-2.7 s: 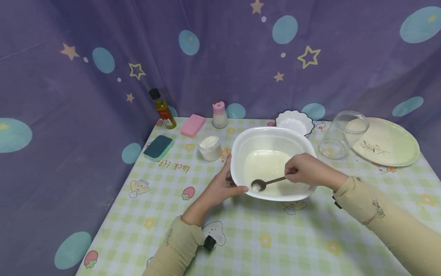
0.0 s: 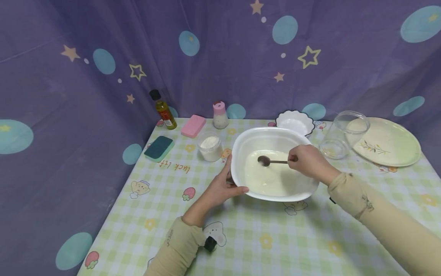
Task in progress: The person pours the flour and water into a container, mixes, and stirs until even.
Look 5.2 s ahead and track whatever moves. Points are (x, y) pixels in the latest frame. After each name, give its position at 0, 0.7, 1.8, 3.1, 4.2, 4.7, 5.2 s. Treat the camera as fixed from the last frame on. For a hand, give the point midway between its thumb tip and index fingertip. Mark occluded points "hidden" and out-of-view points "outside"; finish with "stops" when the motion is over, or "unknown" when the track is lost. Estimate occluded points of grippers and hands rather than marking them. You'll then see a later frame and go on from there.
dark brown wooden spoon: (277, 162) (301, 159) (269, 177) (282, 175) (275, 155) (294, 157) (294, 177)
right hand: (287, 163) (312, 160) (281, 175) (290, 175) (284, 158) (302, 158) (304, 173)

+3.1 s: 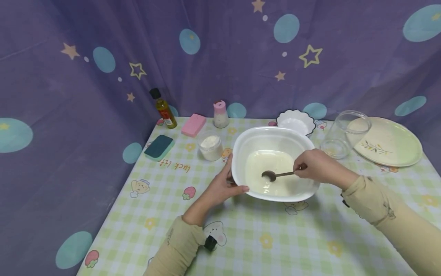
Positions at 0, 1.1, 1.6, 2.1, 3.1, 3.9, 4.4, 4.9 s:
dark brown wooden spoon: (283, 175) (275, 155) (295, 156) (295, 177) (273, 160) (296, 166) (281, 178) (266, 171)
right hand: (291, 175) (284, 158) (302, 158) (305, 173) (283, 162) (304, 166) (291, 178) (276, 172)

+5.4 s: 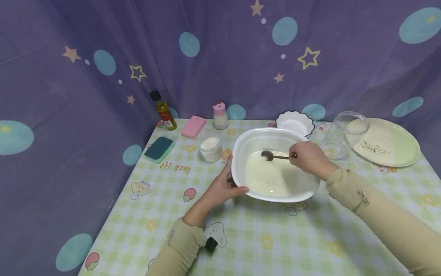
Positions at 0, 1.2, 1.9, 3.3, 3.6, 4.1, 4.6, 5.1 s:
dark brown wooden spoon: (278, 157) (275, 181) (268, 162) (281, 180) (268, 175) (281, 156) (299, 161) (287, 182)
right hand: (288, 160) (286, 180) (278, 163) (292, 177) (279, 174) (287, 158) (305, 161) (295, 176)

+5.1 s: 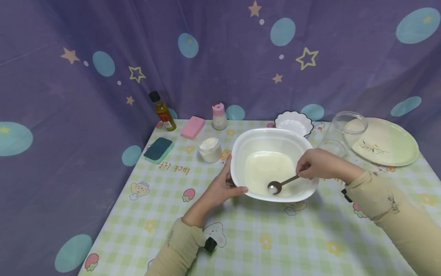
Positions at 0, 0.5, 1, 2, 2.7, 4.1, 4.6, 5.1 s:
dark brown wooden spoon: (285, 182) (265, 170) (288, 156) (269, 171) (292, 160) (267, 167) (282, 153) (300, 161)
right hand: (293, 176) (274, 168) (294, 156) (277, 168) (298, 160) (274, 165) (288, 154) (306, 160)

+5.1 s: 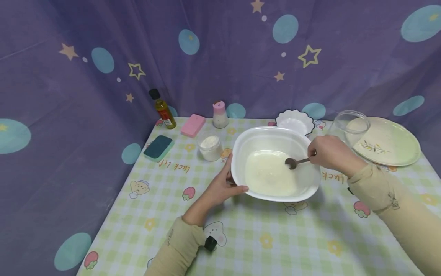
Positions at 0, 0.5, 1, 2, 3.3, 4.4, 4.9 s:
dark brown wooden spoon: (301, 161) (297, 181) (272, 177) (293, 154) (272, 174) (291, 168) (275, 167)
right hand: (308, 160) (306, 174) (281, 173) (299, 155) (280, 171) (298, 167) (283, 166)

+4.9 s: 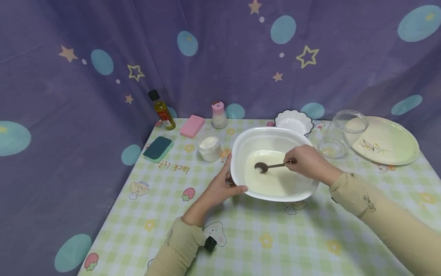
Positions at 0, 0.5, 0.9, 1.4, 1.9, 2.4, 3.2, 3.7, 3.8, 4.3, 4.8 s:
dark brown wooden spoon: (274, 166) (277, 154) (294, 156) (300, 173) (280, 183) (266, 172) (287, 155) (301, 170) (300, 175) (276, 182) (264, 169)
right hand: (282, 166) (284, 156) (301, 157) (308, 169) (289, 176) (275, 169) (295, 154) (307, 166) (306, 169) (285, 176) (275, 167)

